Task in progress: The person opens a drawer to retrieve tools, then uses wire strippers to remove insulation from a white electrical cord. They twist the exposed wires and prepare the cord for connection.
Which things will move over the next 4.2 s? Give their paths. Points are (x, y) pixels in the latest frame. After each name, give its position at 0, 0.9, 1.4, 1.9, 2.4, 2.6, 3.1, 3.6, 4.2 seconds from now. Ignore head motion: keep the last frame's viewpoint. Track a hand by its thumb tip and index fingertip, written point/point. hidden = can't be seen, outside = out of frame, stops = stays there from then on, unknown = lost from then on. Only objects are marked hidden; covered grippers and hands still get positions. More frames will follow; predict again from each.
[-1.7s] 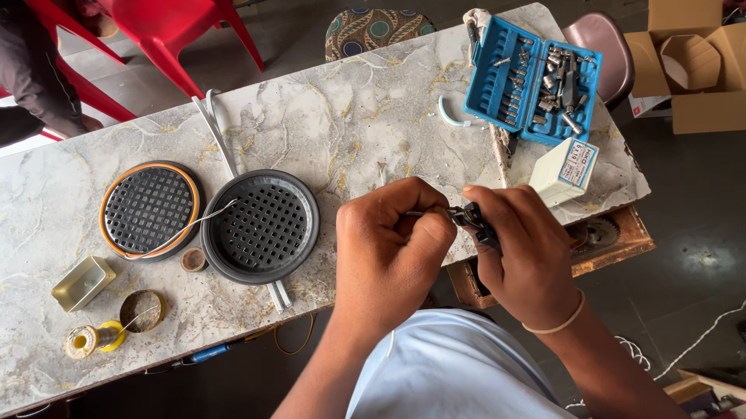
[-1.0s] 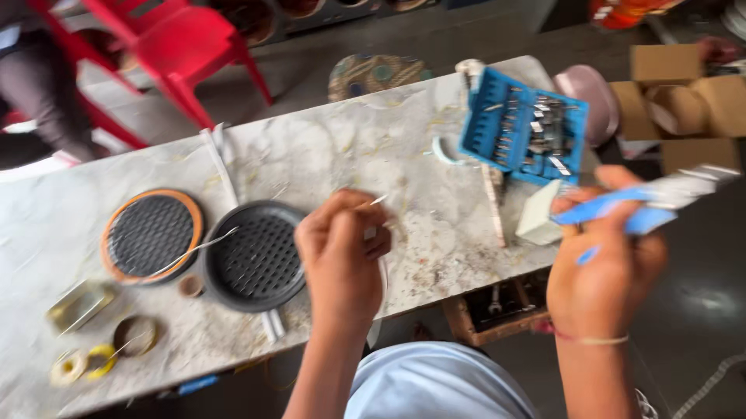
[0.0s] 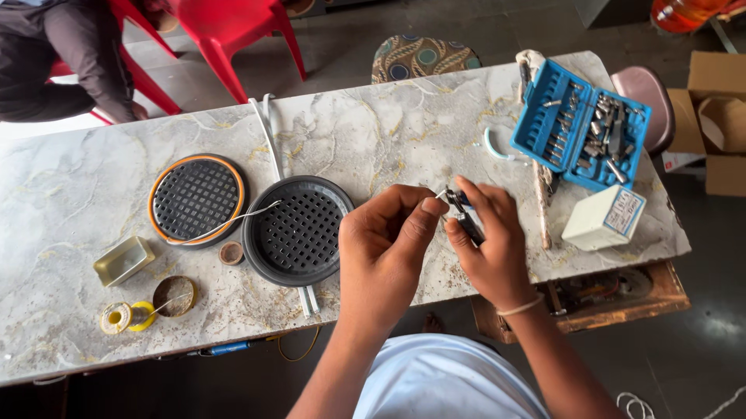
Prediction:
blue-handled wire cutters: (465, 215) (483, 228) (480, 230) (571, 202) (481, 228) (475, 231) (474, 233) (470, 243) (473, 212)
short white wire: (439, 194) (452, 212) (454, 213) (408, 201) (440, 203) (441, 208) (439, 214) (445, 215) (398, 194)
left hand: (434, 204)/(441, 210) (440, 217)/(449, 228) (443, 218)/(451, 231) (394, 205)/(390, 225) (420, 212)/(436, 223) (425, 216)/(438, 229) (428, 220)/(437, 234) (423, 219)/(430, 238) (390, 205)/(410, 210)
right hand: (449, 226)/(463, 187) (462, 220)/(464, 181) (457, 222)/(465, 181) (552, 203)/(569, 170) (461, 234)/(462, 185) (453, 232)/(450, 177) (459, 230)/(452, 185) (456, 234)/(451, 197) (464, 219)/(480, 200)

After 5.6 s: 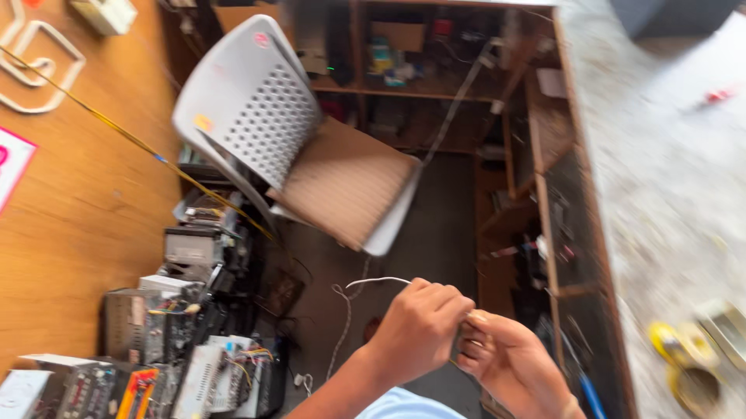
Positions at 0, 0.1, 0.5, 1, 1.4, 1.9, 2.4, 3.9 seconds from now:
short white wire: (385, 280) (350, 252) (319, 170) hidden hidden hidden hidden (139, 57)
left hand: (459, 318)/(465, 313) (423, 281)/(424, 276) (311, 163)/(310, 163) (155, 34)/(156, 23) (129, 103)/(125, 103) unknown
right hand: (479, 315)/(473, 323) (443, 285)/(437, 292) (324, 173)/(330, 167) (243, 26)/(248, 38) outside outside outside outside

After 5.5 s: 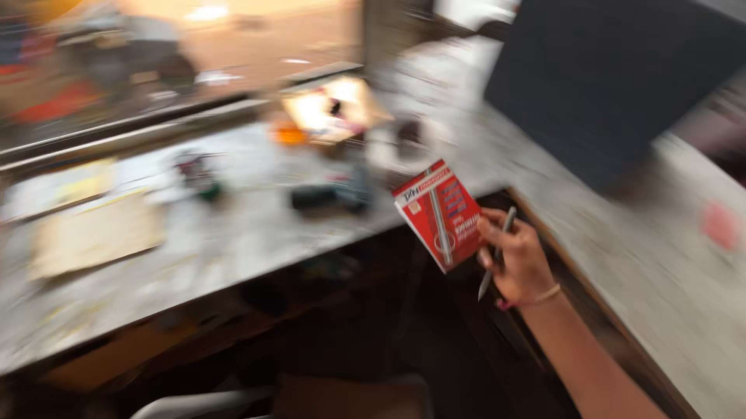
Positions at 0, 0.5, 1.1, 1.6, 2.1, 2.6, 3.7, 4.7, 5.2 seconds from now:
small red notepad: (438, 215) outside stops
right hand: (486, 224)/(480, 219) outside outside unknown

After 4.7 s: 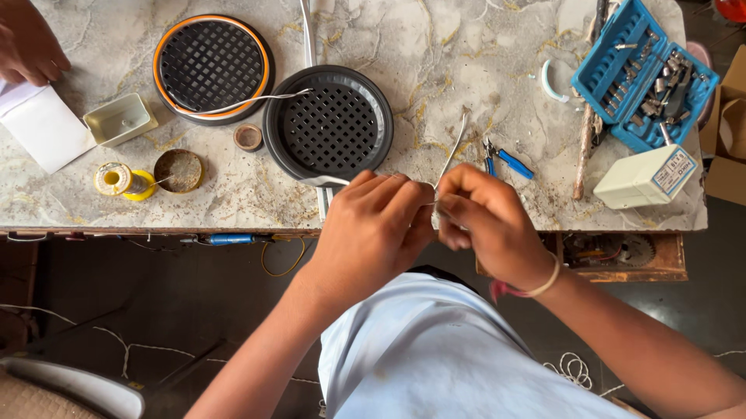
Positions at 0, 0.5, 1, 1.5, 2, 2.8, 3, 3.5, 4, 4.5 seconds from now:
blue-handled wire cutters: (501, 158) (501, 158) (501, 158) (501, 158) (501, 158) (501, 158) (501, 158) (490, 189) (472, 209) (475, 203)
short white wire: (429, 204) (416, 215) (418, 220) (440, 221) (438, 219) (400, 201) (388, 217) (421, 194) (424, 201) (427, 205)
left hand: (428, 220)/(420, 206) (421, 227)/(421, 212) (432, 221)/(435, 217) (436, 226)/(432, 227) (429, 226)/(431, 223) (403, 201)/(409, 192) (392, 216)/(401, 207) (425, 199)/(426, 200) (423, 206)/(424, 204) (431, 204)/(431, 206)
right hand: (446, 197)/(446, 208) (444, 216)/(451, 199) (465, 213)/(454, 205) (452, 214)/(455, 208) (449, 217)/(452, 210) (481, 184)/(475, 177) (495, 160)/(525, 129) (486, 197)/(483, 194) (473, 219)/(446, 165) (481, 209)/(451, 168)

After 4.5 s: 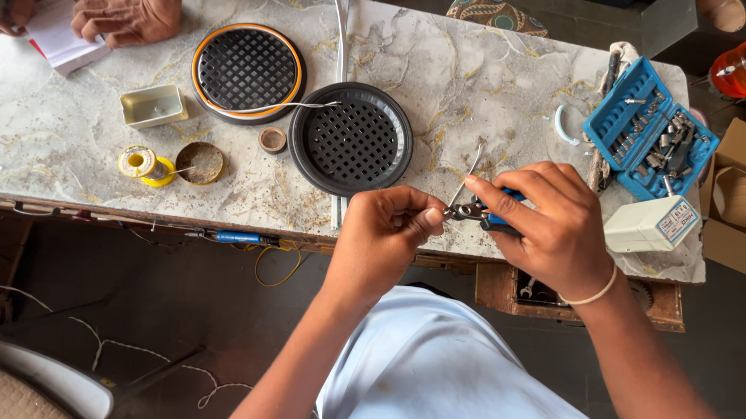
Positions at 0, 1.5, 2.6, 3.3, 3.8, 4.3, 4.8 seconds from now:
blue-handled wire cutters: (487, 214) (733, 176) (493, 195) stops
short white wire: (441, 213) (410, 166) (471, 215) (437, 229) (489, 234) (522, 253) (485, 266)
left hand: (445, 212)/(444, 215) (405, 168)/(412, 176) (458, 209)/(464, 226) (459, 237)/(460, 227) (477, 253)/(474, 240) (517, 260)/(503, 267) (514, 268)/(513, 264)
right hand: (491, 223)/(468, 180) (695, 160)/(698, 136) (476, 215)/(480, 198) (497, 225)/(488, 212) (501, 216)/(489, 230) (539, 254)/(546, 243) (555, 247)/(535, 221)

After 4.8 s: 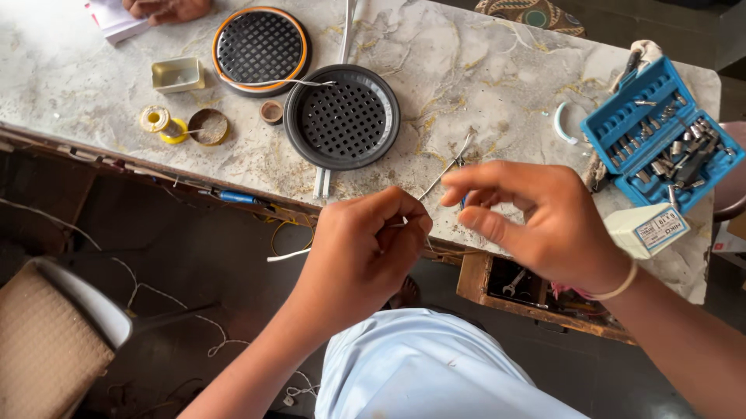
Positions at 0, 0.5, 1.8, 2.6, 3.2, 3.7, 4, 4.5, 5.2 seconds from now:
short white wire: (390, 227) (380, 187) (260, 181) (227, 174) (231, 174) (235, 180) (245, 183) stops
left hand: (416, 233)/(418, 230) (366, 197)/(360, 195) (256, 185)/(257, 193) (246, 177)/(247, 177) (249, 181)/(249, 181) (251, 188)/(251, 186) (258, 192)/(262, 198) (249, 198)/(264, 204) (248, 193)/(258, 202)
right hand: (462, 220)/(448, 194) (396, 192)/(397, 197) (266, 183)/(273, 175) (271, 173)/(268, 152) (261, 169)/(257, 159) (254, 169)/(267, 166) (284, 187)/(283, 174) (275, 198)/(278, 195) (278, 197)/(280, 190)

